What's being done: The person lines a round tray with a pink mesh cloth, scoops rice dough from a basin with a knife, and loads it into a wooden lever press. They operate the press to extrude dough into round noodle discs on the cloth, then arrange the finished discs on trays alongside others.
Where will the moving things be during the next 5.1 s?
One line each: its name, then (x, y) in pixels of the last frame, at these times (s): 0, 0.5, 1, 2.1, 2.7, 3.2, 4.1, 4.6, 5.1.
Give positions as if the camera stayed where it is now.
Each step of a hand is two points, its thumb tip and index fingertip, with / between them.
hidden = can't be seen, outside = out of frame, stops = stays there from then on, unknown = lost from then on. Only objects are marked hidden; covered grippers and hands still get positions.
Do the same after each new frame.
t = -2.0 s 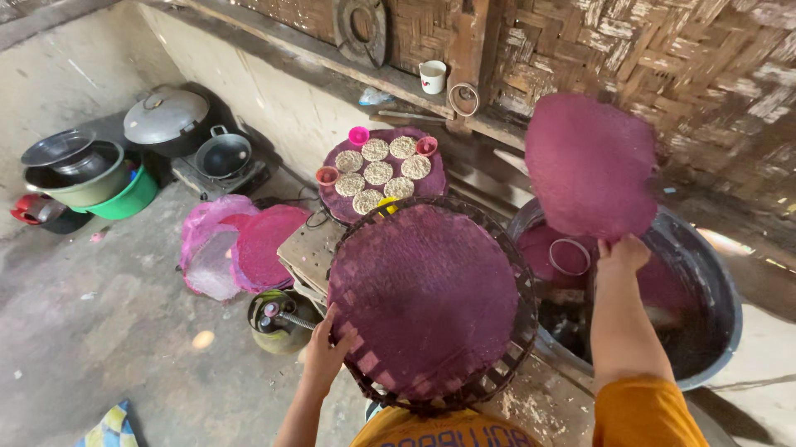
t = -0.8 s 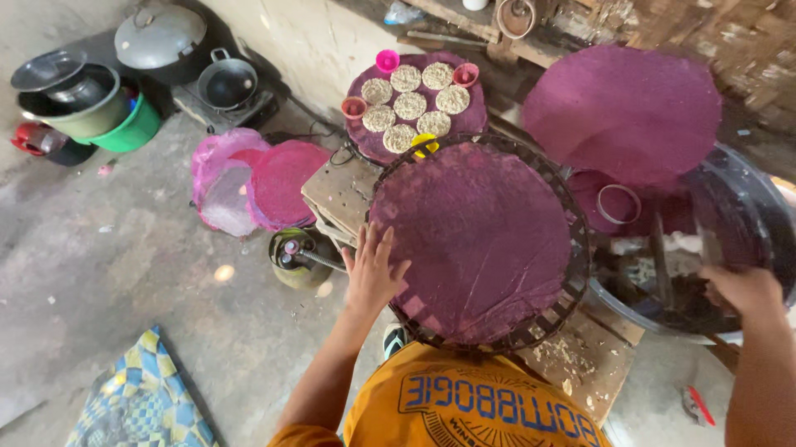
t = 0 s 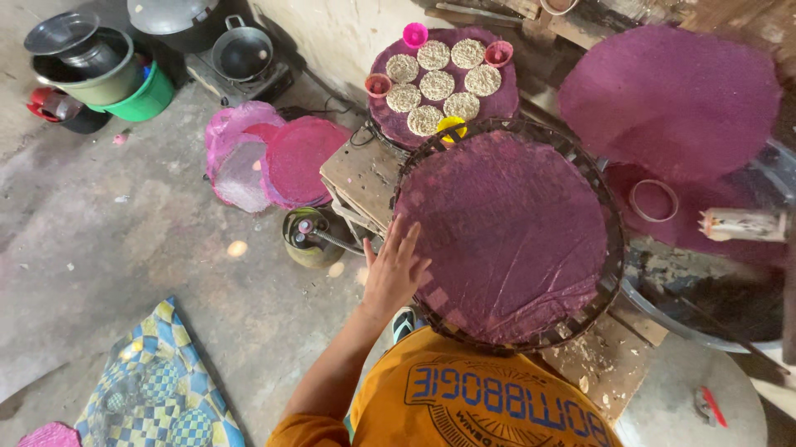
white plastic ring mold: (654, 200) (654, 200) (659, 196) (477, 305) (462, 310) stops
wooden press handle with metal barrel: (566, 225) (454, 196) (281, 298) (392, 305) (490, 311) (516, 301) (516, 285) (495, 296) (526, 257)
wooden press handle with white plunger: (635, 212) (512, 162) (213, 290) (341, 270) (549, 286) (556, 279) (550, 280) (527, 290) (568, 245)
left hand: (429, 259)/(412, 219) (459, 223)/(438, 188) (200, 236)/(132, 210) (363, 263)/(351, 245) (412, 220)/(458, 119) (419, 176)/(468, 149) (423, 164)/(463, 156) (411, 177)/(448, 177) (499, 269)/(511, 229)

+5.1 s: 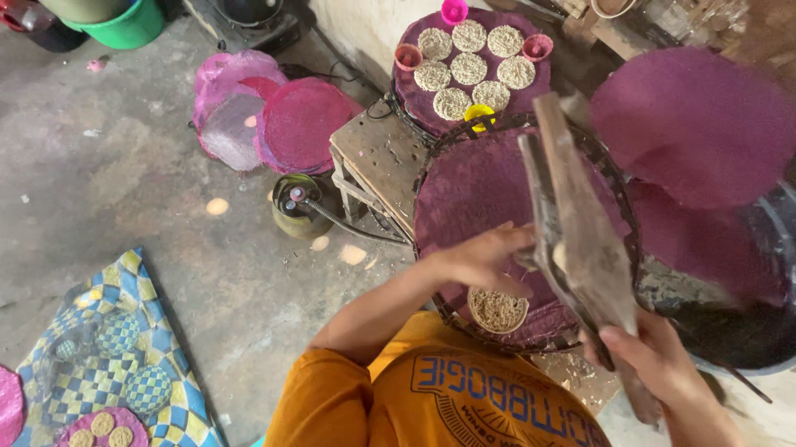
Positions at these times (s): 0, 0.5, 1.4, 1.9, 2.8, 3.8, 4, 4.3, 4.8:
white plastic ring mold: (498, 304) (496, 301) (498, 300) (472, 248) (465, 250) stops
wooden press handle with metal barrel: (547, 255) (436, 322) (429, 312) (452, 282) (493, 228) (473, 221) (484, 222) (495, 236) (525, 220)
wooden press handle with white plunger: (592, 248) (383, 257) (378, 261) (386, 261) (529, 216) (495, 210) (508, 212) (524, 230) (555, 207)
left hand: (530, 265)/(546, 225) (409, 259)/(402, 216) (399, 252)/(388, 205) (404, 266)/(388, 211) (423, 151)/(459, 115) (385, 90)/(438, 95) (401, 94)/(453, 103) (416, 112)/(493, 120) (481, 223)/(469, 227)
right hand: (609, 335)/(593, 332) (525, 293)/(528, 293) (527, 294)/(533, 293) (505, 243)/(510, 245) (564, 246)/(519, 281) (536, 243)/(531, 262) (549, 248)/(542, 267) (567, 265)/(557, 297) (599, 259)/(566, 290)

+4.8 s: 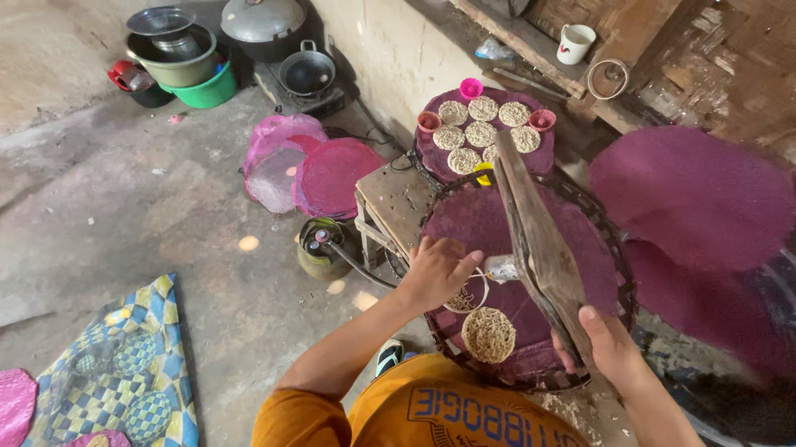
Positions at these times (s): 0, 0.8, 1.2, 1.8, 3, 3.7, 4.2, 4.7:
wooden press handle with metal barrel: (520, 264) (727, 337) (703, 310) (656, 264) (616, 305) (674, 318) (719, 333) (628, 294)
wooden press handle with white plunger: (547, 255) outside outside outside (732, 371) (700, 380) (737, 396) (647, 365)
long wooden-handled knife: (730, 427) (730, 427) (730, 427) outside outside outside outside outside
lump of pale rice dough: hidden hidden hidden hidden hidden outside (775, 335) (629, 291)
left hand: (476, 261)/(468, 267) (679, 325)/(682, 315) (722, 351)/(749, 324) (699, 301)/(704, 272) (646, 340)/(653, 311) (685, 349)/(689, 320) (719, 348)/(716, 320) (635, 323)/(640, 299)
right hand: (587, 305)/(559, 336) outside outside (694, 411)/(686, 392) (795, 383)/outside outside outside outside

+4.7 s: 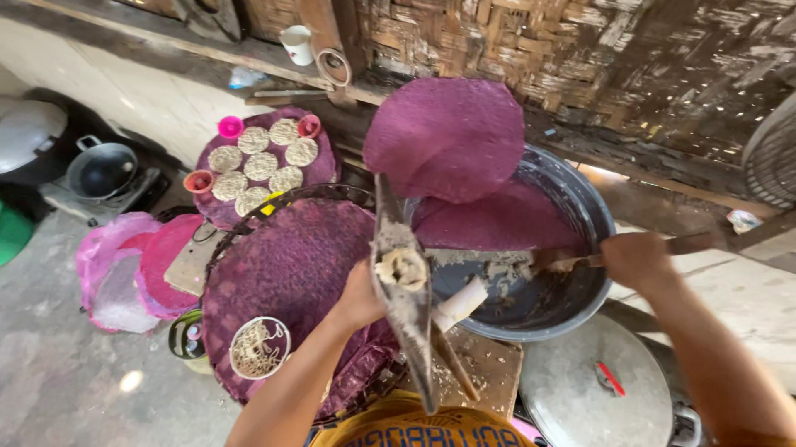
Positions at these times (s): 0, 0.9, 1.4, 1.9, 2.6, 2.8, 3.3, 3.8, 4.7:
wooden press handle with metal barrel: (402, 271) (380, 292) (377, 301) (381, 292) (391, 293) (387, 294) (422, 276) (479, 277) (472, 254)
wooden press handle with white plunger: (442, 323) (433, 331) (432, 338) (431, 334) (437, 333) (433, 333) (456, 319) (463, 327) (469, 312)
long wooden-handled knife: (622, 255) (561, 268) (550, 304) (582, 300) (583, 281) (579, 287) (602, 284) (594, 237) (615, 225)
lump of pale rice dough: (402, 267) (387, 293) (384, 302) (387, 293) (396, 295) (391, 295) (424, 273) hidden hidden
lump of pale rice dough: hidden hidden hidden (503, 311) (517, 304) (516, 310) (531, 283) (509, 259) (476, 246)
left hand: (417, 293)/(415, 268) (399, 318)/(395, 281) (395, 325)/(390, 286) (400, 316)/(395, 280) (407, 320)/(401, 280) (404, 321)/(397, 280) (432, 295)/(426, 263) (478, 290)/(467, 270) (473, 271)/(466, 256)
right hand: (604, 254)/(612, 256) (537, 276)/(535, 272) (510, 308)/(521, 306) (548, 311)/(554, 306) (564, 290)/(562, 291) (560, 304)/(565, 301) (611, 288)/(609, 294) (604, 243)/(596, 234) (561, 247)/(548, 238)

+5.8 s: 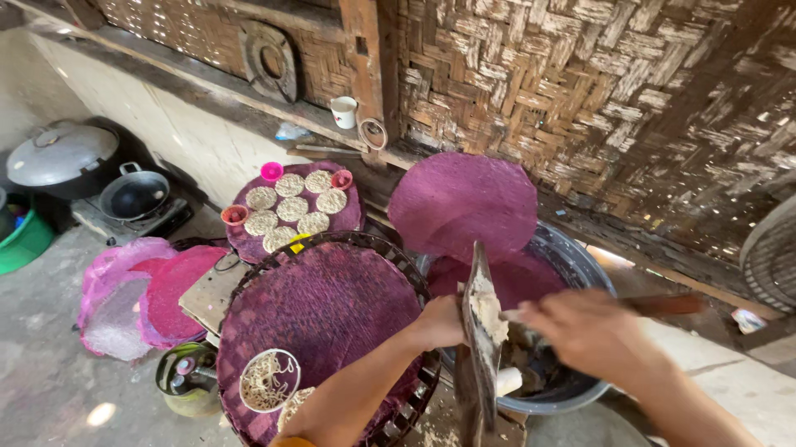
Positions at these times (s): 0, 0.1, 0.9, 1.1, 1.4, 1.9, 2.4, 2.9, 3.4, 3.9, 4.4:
wooden press handle with metal barrel: (481, 320) (465, 305) (484, 309) (471, 303) (473, 314) (352, 291) (303, 345) (301, 334) (273, 387) (288, 353) (299, 375)
wooden press handle with white plunger: (473, 387) (482, 373) (505, 362) (496, 356) (495, 366) (443, 376) (369, 333) (327, 329) (325, 360) (321, 339) (331, 363)
long wooden-handled knife: (597, 310) (600, 306) (562, 356) (557, 348) (552, 359) (522, 404) hidden hidden hidden hidden hidden
lump of pale rice dough: (489, 313) (469, 294) (491, 297) (499, 304) (486, 306) (353, 291) hidden hidden hidden hidden hidden
left hand: (481, 336)/(480, 316) (476, 314)/(478, 295) (484, 304)/(481, 291) (475, 300)/(472, 291) (474, 302)/(472, 295) (375, 289)/(401, 275) (310, 359)/(306, 325) (313, 355)/(310, 315) (232, 309)/(259, 217) (229, 224)/(247, 222) (262, 249)/(276, 247)
right hand: (556, 323)/(543, 310) (584, 314)/(582, 301) (539, 339)/(553, 333) (538, 338)/(547, 328) (536, 350)/(544, 338) (452, 398)/(438, 352) (362, 402)/(376, 319) (324, 427)/(332, 339) outside/(339, 396) (367, 402)/(374, 376) (364, 440)/(372, 411)

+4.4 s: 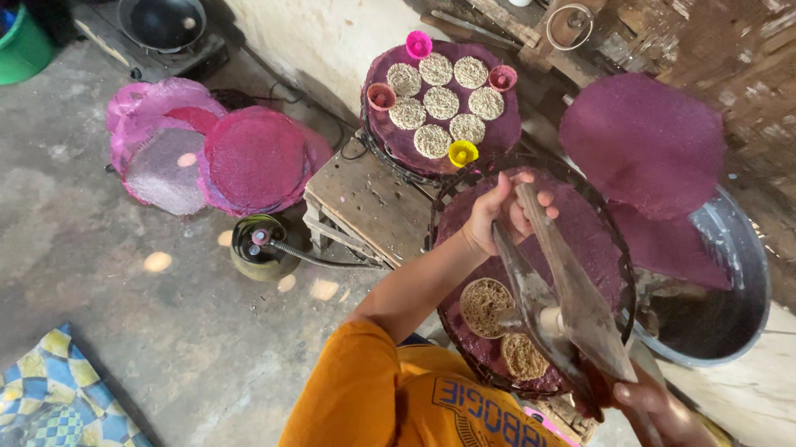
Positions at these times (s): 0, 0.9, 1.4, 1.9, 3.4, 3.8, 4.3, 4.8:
white plastic ring mold: (488, 308) (488, 308) (477, 310) (480, 312) (470, 254) stops
wooden press handle with metal barrel: (535, 310) (555, 270) (422, 302) (421, 303) (500, 251) (512, 253) (486, 238) (503, 233)
wooden press handle with white plunger: (587, 310) (607, 274) (373, 257) (368, 260) (551, 243) (561, 235) (522, 227) (534, 226)
left hand: (501, 166)/(531, 171) (530, 282)/(552, 250) (407, 249)/(410, 219) (404, 246)/(407, 216) (440, 110)/(501, 89) (442, 104)/(503, 80) (405, 101)/(456, 83) (431, 98)/(479, 101)
right hand: (619, 385)/(576, 346) (613, 364)/(604, 317) (508, 312)/(515, 318) (508, 310)/(514, 311) (604, 290)/(537, 284) (590, 255)/(558, 290) (555, 255)/(531, 283) (570, 259)/(564, 290)

